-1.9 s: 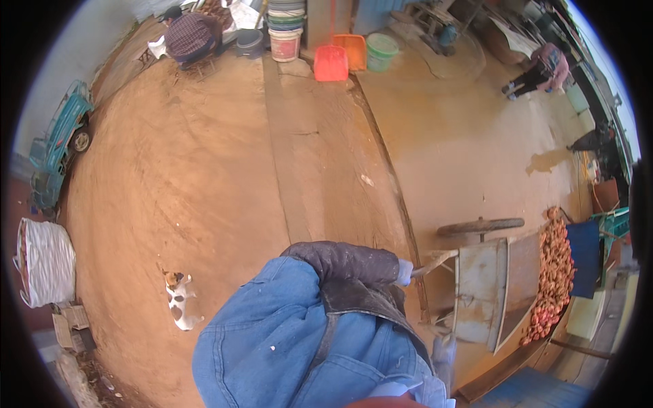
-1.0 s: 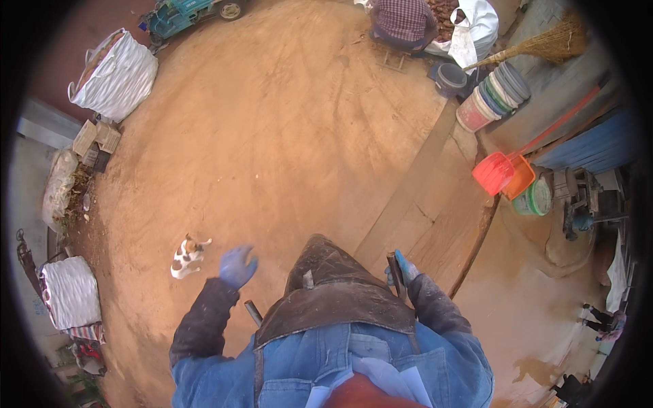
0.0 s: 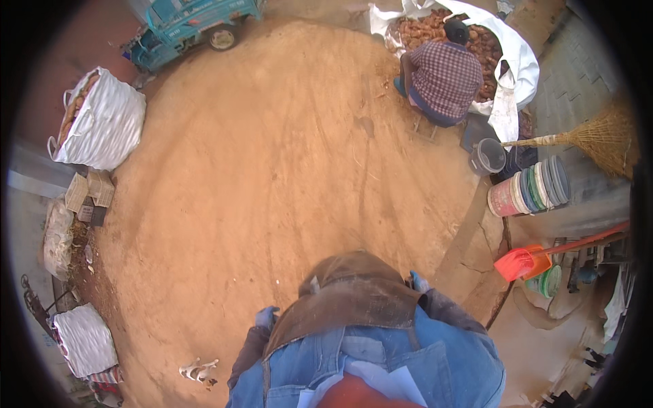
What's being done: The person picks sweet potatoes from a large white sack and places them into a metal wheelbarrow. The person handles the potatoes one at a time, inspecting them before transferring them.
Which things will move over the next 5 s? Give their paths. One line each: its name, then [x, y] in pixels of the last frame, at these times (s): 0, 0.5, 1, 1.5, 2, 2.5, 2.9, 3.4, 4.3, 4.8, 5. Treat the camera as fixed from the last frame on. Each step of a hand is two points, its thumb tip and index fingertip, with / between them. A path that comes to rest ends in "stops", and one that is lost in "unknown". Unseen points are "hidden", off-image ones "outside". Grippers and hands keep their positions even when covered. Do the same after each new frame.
metal wheelbarrow: hidden hidden hidden hidden hidden [354, 60] [340, 47] [341, 30] stops
left hand: [274, 304]/[277, 305] [239, 224]/[240, 227] [240, 130]/[241, 135] [249, 74]/[248, 77] [267, 34]/[266, 36] [287, 13]/[285, 15] outside outside outside outside outside
right hand: [409, 267]/[402, 278] [353, 168]/[355, 175] [347, 83]/[341, 89] [344, 42]/[339, 47] [337, 20]/[334, 24] [351, 12]/[348, 16] [354, 5]/[354, 10] outside outside/[374, 4] stops

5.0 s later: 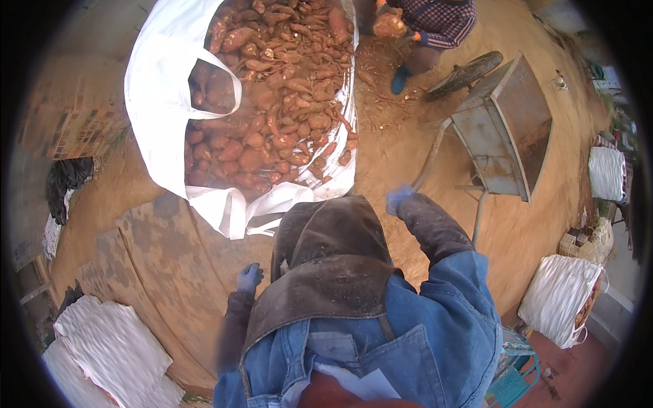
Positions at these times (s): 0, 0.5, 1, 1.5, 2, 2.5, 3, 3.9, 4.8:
metal wheelbarrow: [502, 130] [494, 140] [464, 161] stops
left hand: [259, 267]/[260, 264] [245, 276]/[246, 275] [240, 262]/[241, 264] [289, 236]/[283, 224] [312, 240]/[305, 242] [317, 221]/[313, 223] [318, 207]/[314, 208] [303, 225]/[299, 222] [291, 208]/[290, 204]
right hand: [390, 202]/[392, 200] [363, 247]/[364, 246] [354, 271]/[354, 273] [342, 235]/[342, 238] [313, 177]/[311, 179] [312, 196]/[311, 196] [322, 202]/[321, 201] [366, 182]/[369, 174] [291, 216]/[293, 210]

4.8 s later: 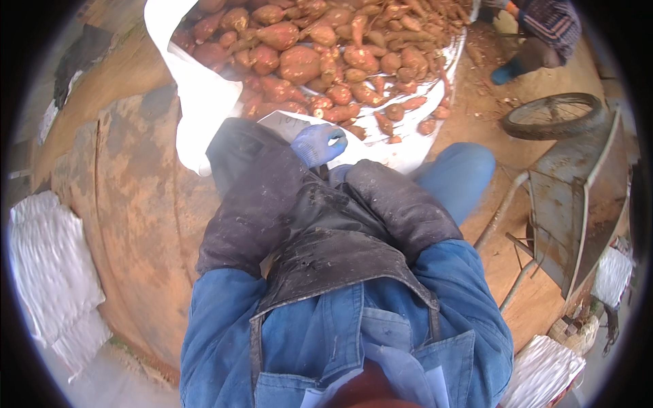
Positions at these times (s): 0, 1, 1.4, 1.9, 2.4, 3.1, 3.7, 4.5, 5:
left hand: [341, 146]/[338, 140] [337, 168]/[338, 168] [349, 168]/[352, 164] [360, 144]/[359, 139] [332, 177]/[328, 175] [334, 194]/[329, 196] [329, 181]/[326, 176] [326, 138]/[329, 128] [265, 222]/[267, 230]
right hand: [319, 172]/[324, 166] [410, 131]/[426, 143] [420, 147]/[421, 154] [425, 138]/[428, 143] [399, 119]/[408, 106] [355, 147]/[357, 132] [375, 123]/[378, 115] [412, 127]/[407, 127] [385, 143]/[384, 137]

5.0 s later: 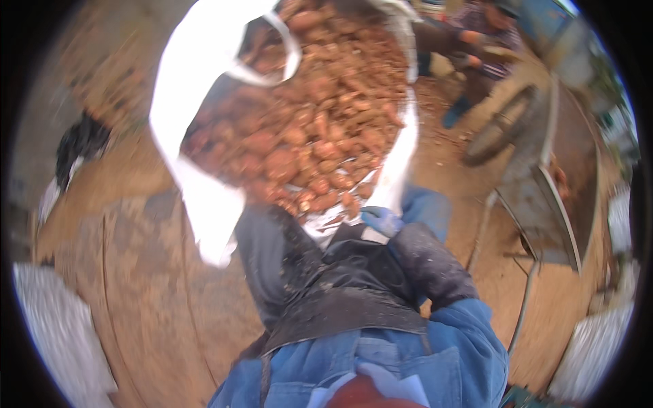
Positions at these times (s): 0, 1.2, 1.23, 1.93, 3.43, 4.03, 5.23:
bunch of elongated sweet potatoes: [321, 202] [321, 202] [321, 202] [321, 202] [330, 210] [409, 140] hidden
left hand: [276, 308]/[279, 315] [213, 279]/[221, 279] [208, 281]/[216, 280] [303, 243]/[297, 242] [319, 214]/[317, 206] [340, 159]/[346, 154] [319, 235]/[317, 226]
right hand: [363, 217]/[362, 212] [313, 215]/[317, 202] [310, 227]/[313, 217] [327, 238]/[330, 234] [332, 211]/[320, 212] [421, 159]/[410, 149] [360, 195]/[375, 189]

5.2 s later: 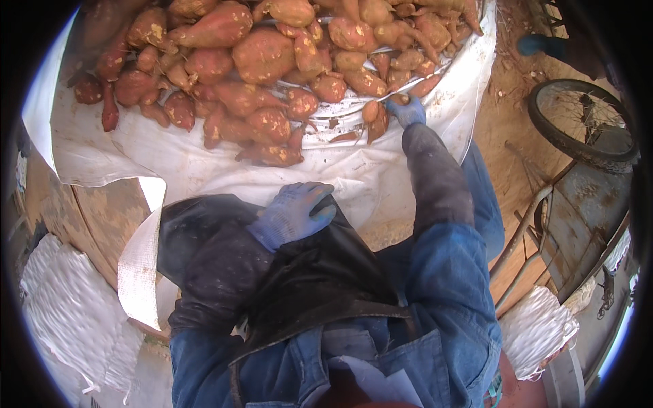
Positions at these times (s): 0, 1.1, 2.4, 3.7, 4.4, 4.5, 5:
round brown sweet potato: [400, 100] [302, 167] [594, 270] hidden hidden hidden hidden
small tapered sweet potato: [398, 80] [398, 80] hidden [397, 78] [297, 176] [299, 177] [298, 167]
small oval sweet potato: hidden [409, 60] [409, 60] [409, 60] [409, 59] [401, 62] [396, 64]
left hand: [330, 211]/[327, 184] [310, 167]/[301, 144] [341, 189]/[343, 152] [318, 183]/[306, 152] [319, 181]/[311, 168] [321, 182]/[313, 168] [321, 178]/[314, 160]
right hand: [389, 101]/[410, 94] [354, 110]/[367, 104] [581, 273]/[586, 237] [382, 80]/[386, 84] [394, 57]/[406, 67] [390, 64]/[403, 67] [383, 69]/[390, 66]

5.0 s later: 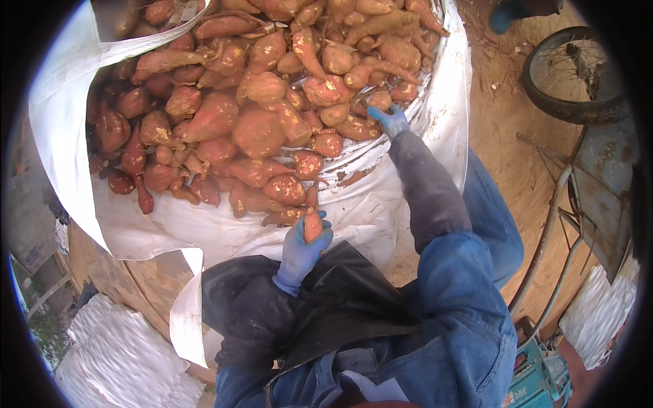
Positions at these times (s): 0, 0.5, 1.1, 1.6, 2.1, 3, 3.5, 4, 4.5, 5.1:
small tapered sweet potato: [312, 224] [302, 192] [336, 230] hidden hidden hidden hidden hidden hidden hidden
small oval sweet potato: [380, 101] [508, 128] hidden hidden hidden hidden hidden hidden hidden hidden
small reddish sweet potato: [404, 92] [404, 92] [404, 92] [404, 92] [402, 99] [397, 112] [404, 109] [411, 126] hidden hidden
small knife: hidden hidden hidden hidden hidden [328, 248] [330, 247] [336, 228] [342, 209] [328, 212]
left hand: [330, 232]/[323, 217] [317, 210]/[313, 194] [337, 258]/[344, 240] [354, 253]/[350, 220] [339, 243]/[333, 222] [341, 249]/[337, 229] [343, 247]/[340, 228] [341, 234]/[337, 216] [349, 225]/[346, 207] [323, 222]/[314, 202]
right hand: [370, 109]/[378, 102] [518, 128]/[503, 113] [338, 244]/[334, 230] [628, 180]/[617, 157] [393, 102]/[396, 88] [398, 95]/[396, 95] [409, 90]/[397, 92] [426, 104]/[415, 105] [627, 195]/[620, 180] [386, 131]/[364, 109]

